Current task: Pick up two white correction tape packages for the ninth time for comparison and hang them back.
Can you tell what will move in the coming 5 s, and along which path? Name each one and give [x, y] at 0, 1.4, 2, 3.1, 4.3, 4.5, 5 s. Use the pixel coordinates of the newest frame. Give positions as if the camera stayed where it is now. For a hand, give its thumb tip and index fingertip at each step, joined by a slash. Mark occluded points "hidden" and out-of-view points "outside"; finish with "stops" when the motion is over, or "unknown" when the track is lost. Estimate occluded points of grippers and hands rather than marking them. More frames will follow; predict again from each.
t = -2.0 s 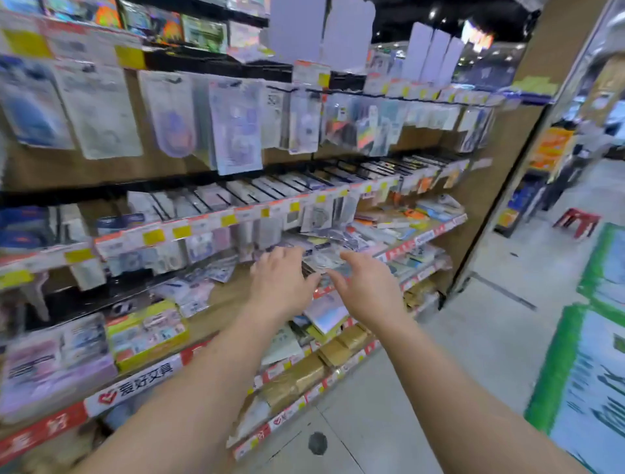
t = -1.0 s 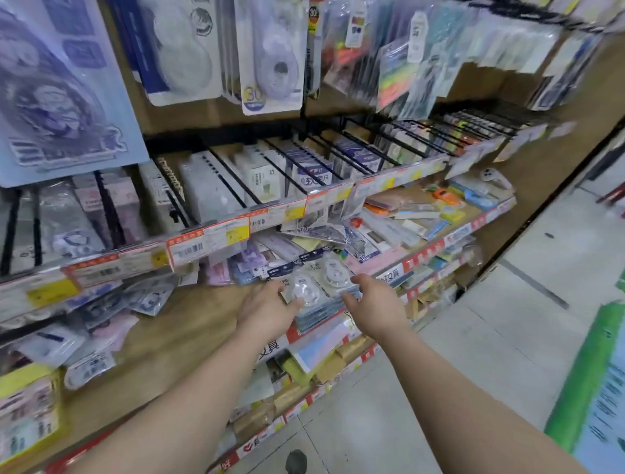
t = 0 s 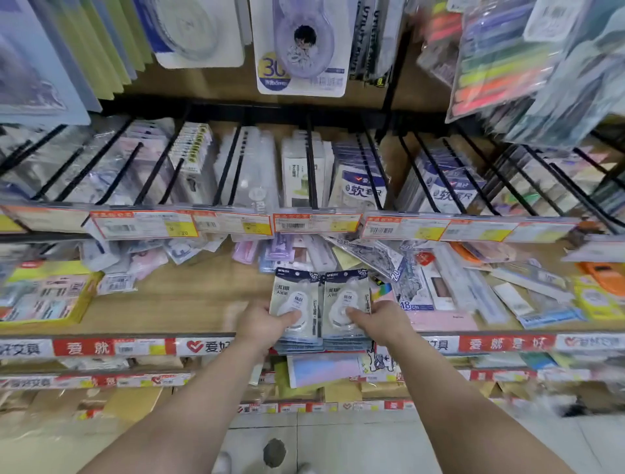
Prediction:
white correction tape package: [294, 305] outside hidden outside outside outside outside
white correction tape package: [346, 304] outside outside outside outside outside outside
left hand: [302, 312]/[281, 313] outside unknown
right hand: [346, 307]/[364, 318] outside outside outside outside outside outside

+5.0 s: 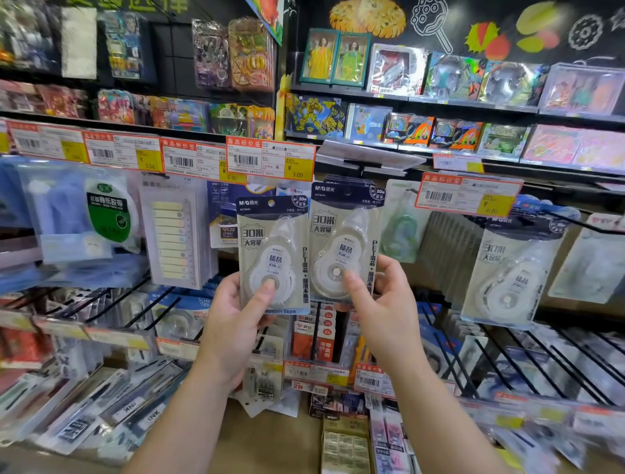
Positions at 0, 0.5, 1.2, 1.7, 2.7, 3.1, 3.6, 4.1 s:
white correction tape package: [274, 254] [272, 254] [278, 257] [273, 259] [281, 253] [287, 251] [288, 252] [312, 248]
white correction tape package: [345, 244] [351, 240] [350, 246] [345, 246] [345, 226] [345, 221] [346, 219] [358, 221]
left hand: [270, 281]/[264, 269] [268, 281]/[262, 270] [275, 282]/[270, 271] [270, 286]/[264, 276] [281, 278]/[271, 265] [288, 275]/[277, 263] [289, 278]/[278, 264] [310, 282]/[300, 264]
right hand: [344, 270]/[358, 254] [353, 269]/[365, 255] [354, 271]/[366, 256] [351, 277]/[355, 275] [350, 256]/[363, 251] [350, 248]/[359, 248] [349, 249]/[367, 246] [322, 287]/[330, 288]

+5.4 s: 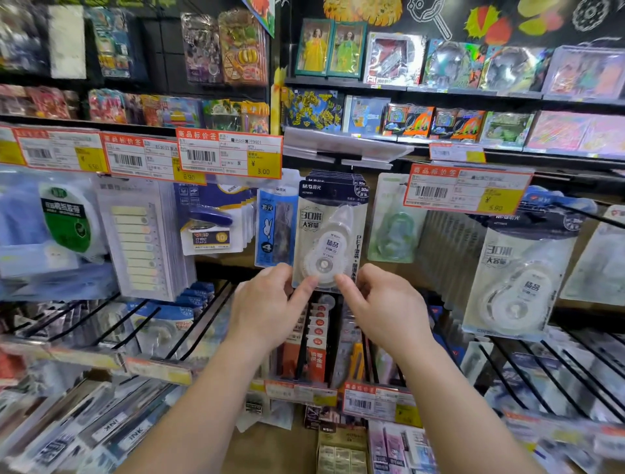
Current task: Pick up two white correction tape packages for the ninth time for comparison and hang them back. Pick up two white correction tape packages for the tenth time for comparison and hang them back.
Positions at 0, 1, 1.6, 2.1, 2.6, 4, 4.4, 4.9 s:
left hand: [316, 273]/[295, 290] [318, 278]/[286, 270] [353, 418]/[322, 372] outside outside outside outside outside
right hand: [339, 271]/[362, 292] [343, 285]/[358, 277] [367, 419]/[383, 373] outside outside outside outside outside

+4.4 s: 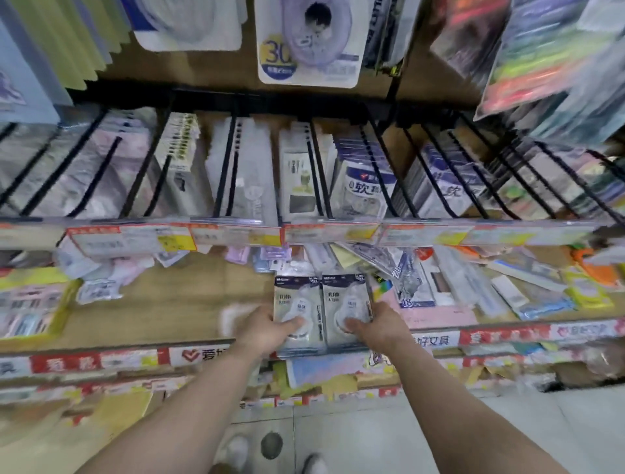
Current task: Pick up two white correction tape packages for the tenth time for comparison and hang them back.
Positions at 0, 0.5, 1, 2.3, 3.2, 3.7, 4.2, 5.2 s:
white correction tape package: [299, 313] [281, 312] [86, 386] hidden hidden hidden hidden hidden
white correction tape package: [348, 310] [332, 303] [170, 332] hidden hidden hidden hidden hidden
left hand: [307, 319]/[290, 318] [286, 320]/[267, 318] [102, 387]/[68, 395] unknown
right hand: [346, 318]/[370, 308] [331, 314]/[349, 294] [169, 358]/[186, 330] unknown

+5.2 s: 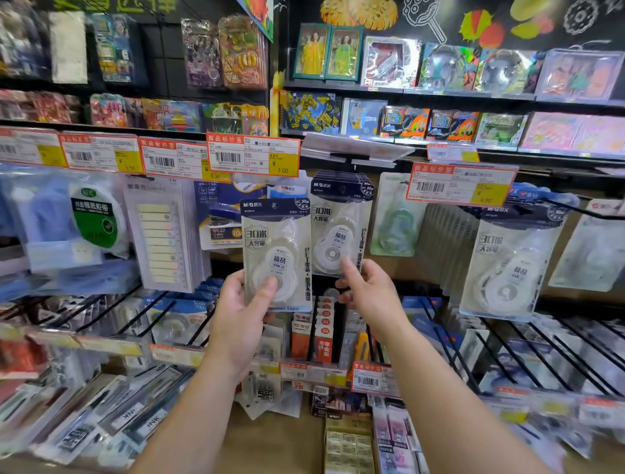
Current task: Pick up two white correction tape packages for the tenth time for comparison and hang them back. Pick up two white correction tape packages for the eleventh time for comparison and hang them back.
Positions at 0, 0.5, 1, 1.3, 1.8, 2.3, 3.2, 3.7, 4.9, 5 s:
white correction tape package: [277, 254] [280, 254] [296, 253] [322, 248] [338, 241] [339, 238] [339, 227] stops
left hand: [276, 278]/[267, 265] [278, 278]/[269, 266] [294, 279]/[284, 265] [314, 281]/[304, 263] [330, 269]/[322, 252] [325, 276]/[303, 298] [327, 260]/[305, 276] [348, 321]/[329, 304] outside outside
right hand: [344, 256]/[342, 271] [346, 250]/[346, 266] [330, 277]/[334, 277] [330, 289]/[337, 294] [351, 276]/[354, 281] [351, 275]/[367, 288] [347, 259]/[365, 276] [363, 320]/[381, 310] outside outside

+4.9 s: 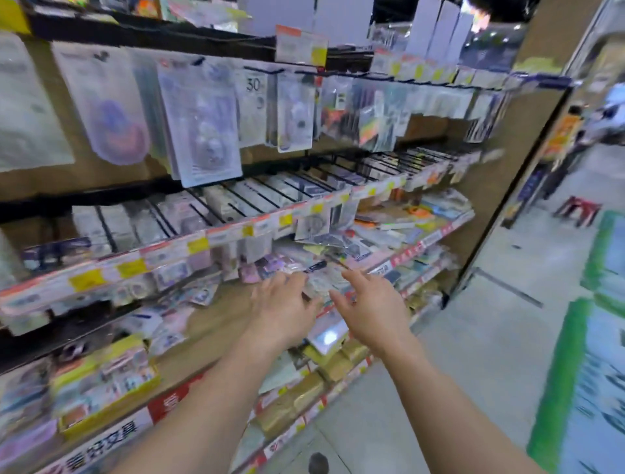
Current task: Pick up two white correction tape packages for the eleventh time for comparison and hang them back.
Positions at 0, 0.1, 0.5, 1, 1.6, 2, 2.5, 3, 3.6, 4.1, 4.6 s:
white correction tape package: hidden hidden [318, 284] [318, 284] [316, 284] [306, 284] [253, 323] outside hidden hidden hidden
white correction tape package: hidden hidden [336, 272] [336, 272] [333, 277] [322, 274] [263, 301] outside outside hidden hidden
left hand: [322, 296]/[306, 275] [325, 285]/[310, 269] [320, 264]/[308, 255] [318, 272]/[302, 269] [323, 281]/[307, 298] [311, 288]/[297, 295] [260, 320]/[240, 338] outside unknown
right hand: [331, 288]/[341, 269] [337, 281]/[346, 264] [336, 259]/[343, 251] [340, 264]/[344, 260] [339, 271]/[343, 269] [330, 270]/[330, 266] [276, 302]/[270, 297] outside/[70, 457] outside unknown

